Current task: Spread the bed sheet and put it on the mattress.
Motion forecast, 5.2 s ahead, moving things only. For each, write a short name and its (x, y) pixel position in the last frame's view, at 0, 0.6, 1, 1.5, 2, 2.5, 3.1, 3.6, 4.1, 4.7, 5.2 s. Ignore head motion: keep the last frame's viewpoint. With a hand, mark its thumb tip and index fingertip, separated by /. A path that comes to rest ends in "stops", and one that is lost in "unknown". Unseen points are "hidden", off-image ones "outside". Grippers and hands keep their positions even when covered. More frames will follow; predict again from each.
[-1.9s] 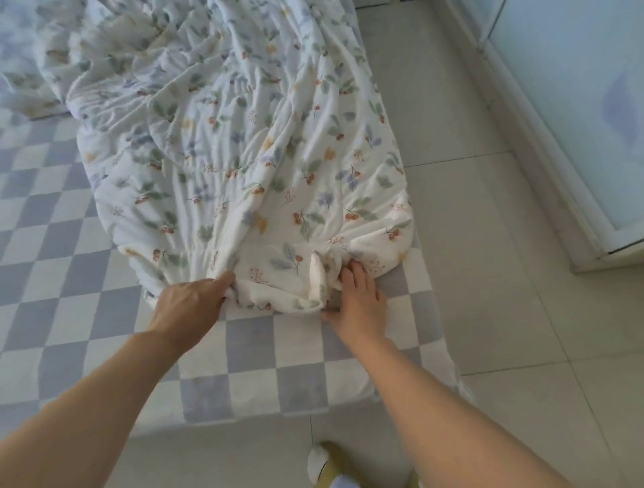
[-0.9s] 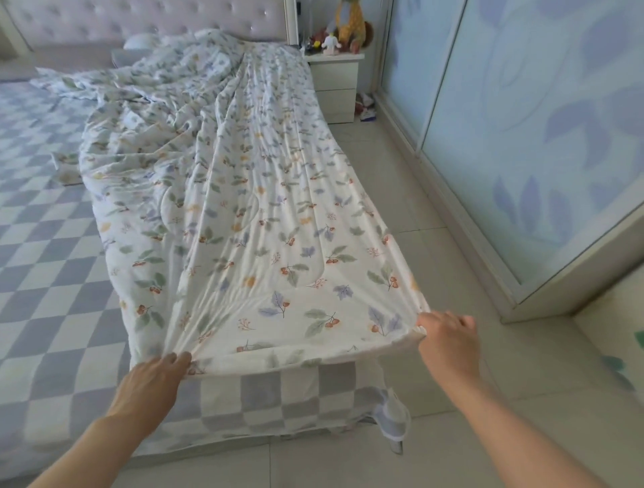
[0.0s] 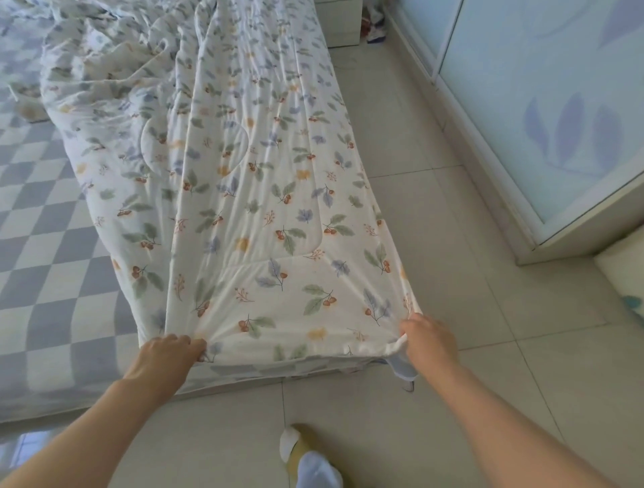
white leaf-patterned bed sheet: (221, 161) (160, 131) (130, 124) (193, 114) (164, 109) (125, 101) (114, 106) (145, 110) (85, 99) (67, 98) outside
left hand: (183, 348)/(203, 338) (114, 327)/(129, 311) (21, 297)/(40, 287) (73, 240)/(89, 235) (99, 195)/(121, 206) (49, 156)/(61, 160) (40, 189)/(57, 176) (56, 213)/(85, 200) outside outside outside
right hand: (415, 333)/(402, 327) (208, 334)/(187, 324) (96, 262)/(96, 258) (208, 189)/(218, 183) (121, 198)/(107, 197) (113, 231)/(87, 224) (29, 169)/(55, 169) (85, 182)/(92, 181) (16, 213)/outside outside outside

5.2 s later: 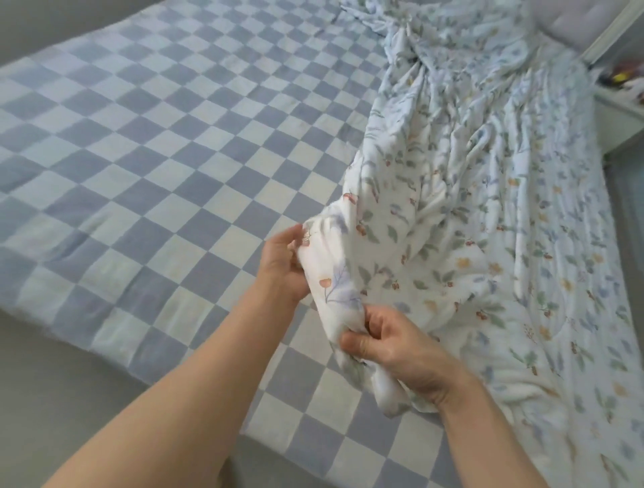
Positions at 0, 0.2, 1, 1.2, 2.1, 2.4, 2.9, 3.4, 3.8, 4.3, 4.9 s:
white leaf-patterned bed sheet: (483, 201) (462, 176) (456, 138) (452, 139) (159, 120) (115, 66) outside outside outside (405, 196) (405, 196)
left hand: (308, 228)/(320, 232) (273, 213)/(268, 195) (279, 189)/(307, 195) (227, 186)/(228, 182) outside outside outside outside outside outside outside
right hand: (334, 337)/(336, 340) (329, 332)/(333, 331) (312, 304)/(298, 287) (336, 348)/(318, 350) outside (38, 98)/(45, 110) outside outside outside outside outside

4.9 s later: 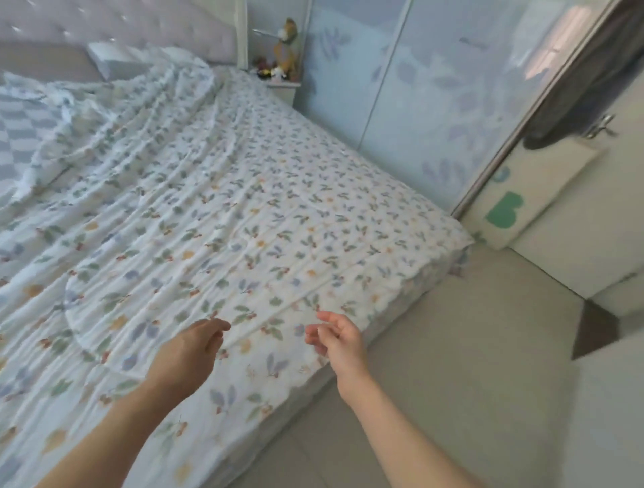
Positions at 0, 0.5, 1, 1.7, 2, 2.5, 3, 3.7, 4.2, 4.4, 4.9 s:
white leaf-patterned bed sheet: (191, 221) (191, 221) (191, 221) (191, 221) (191, 221) (397, 215) (397, 204) (167, 230) stops
left hand: (218, 328)/(227, 319) (330, 299)/(339, 297) (448, 269)/(448, 273) (446, 244)/(446, 249) (440, 256)/(435, 253) (433, 274)/(427, 263) (445, 261)/(438, 260) (453, 247)/(445, 246) (427, 274)/(415, 269) (397, 287)/(386, 279) (296, 355)/(276, 344)
right hand: (320, 330)/(312, 318) (440, 324)/(437, 310) (519, 273)/(517, 264) (505, 236)/(504, 230) (482, 240)/(479, 237) (467, 239)/(464, 237) (480, 231)/(474, 230) (478, 230)/(465, 229) (446, 246)/(432, 248) (416, 252)/(403, 256) (304, 294)/(289, 305)

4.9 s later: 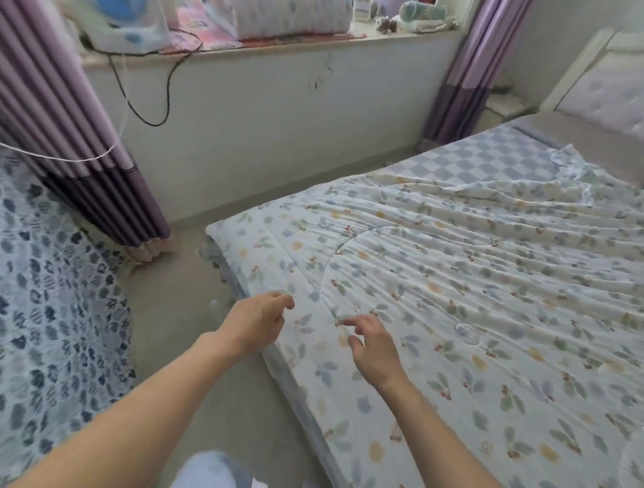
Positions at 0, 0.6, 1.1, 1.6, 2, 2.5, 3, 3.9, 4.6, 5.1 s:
white leaf-patterned bed sheet: (493, 292) (493, 292) (493, 292) (493, 292) (493, 292) (493, 292) (493, 292) (531, 243) (504, 256) (506, 215)
left hand: (277, 303)/(293, 295) (170, 178)/(185, 177) (186, 114)/(196, 118) (242, 79)/(252, 95) (291, 68)/(298, 78) (369, 71)/(374, 78) (435, 74)/(438, 81) (479, 152)/(475, 161) (496, 178)/(496, 182) (476, 155)/(480, 163)
right hand: (351, 333)/(339, 320) (212, 189)/(211, 183) (213, 128)/(215, 130) (258, 106)/(259, 105) (295, 90)/(299, 93) (372, 92)/(375, 96) (427, 97)/(431, 101) (458, 176)/(471, 183) (477, 179)/(478, 181) (466, 157)/(463, 157)

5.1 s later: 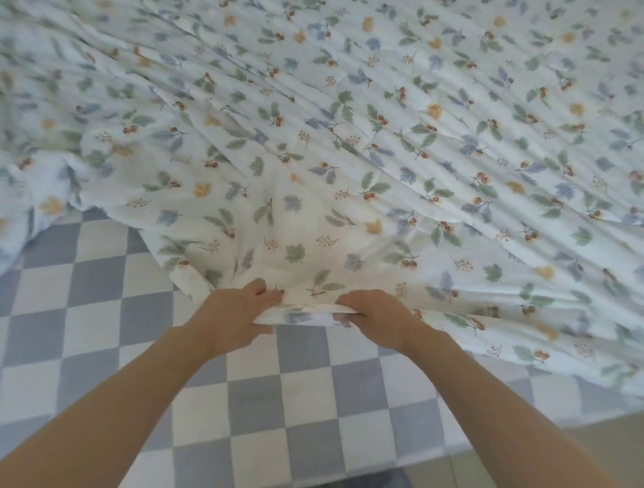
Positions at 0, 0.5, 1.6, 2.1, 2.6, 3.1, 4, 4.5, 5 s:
white leaf-patterned bed sheet: (372, 141) (354, 207) (387, 268) (421, 160) (421, 160) (421, 160) (199, 121) (156, 128) outside
left hand: (280, 316)/(286, 290) (229, 471)/(239, 452) outside outside outside outside outside outside unknown
right hand: (340, 308)/(340, 319) (316, 458)/(320, 475) outside outside outside outside outside outside unknown

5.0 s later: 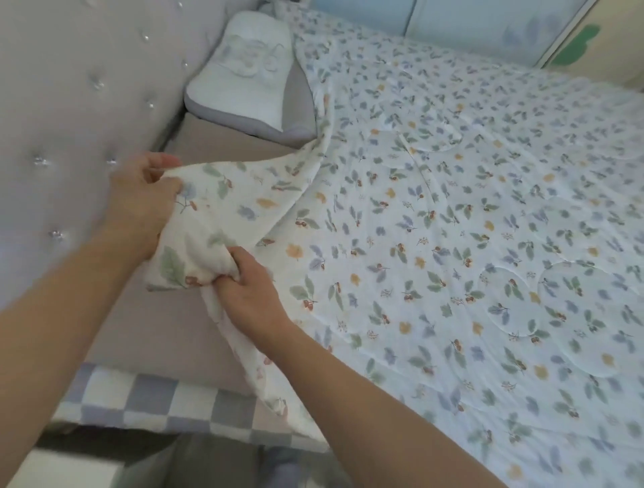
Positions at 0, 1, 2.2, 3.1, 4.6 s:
white leaf-patterned bed sheet: (453, 221) (297, 212) (302, 289) (424, 278) (424, 278)
left hand: (180, 175)/(184, 157) outside (111, 442)/(95, 436) (313, 412)/(301, 399) (296, 231)/(303, 224)
right hand: (223, 273)/(210, 254) (149, 215)/(167, 205) (211, 223)/(202, 226) (406, 326)/(400, 321) (389, 234)/(384, 239)

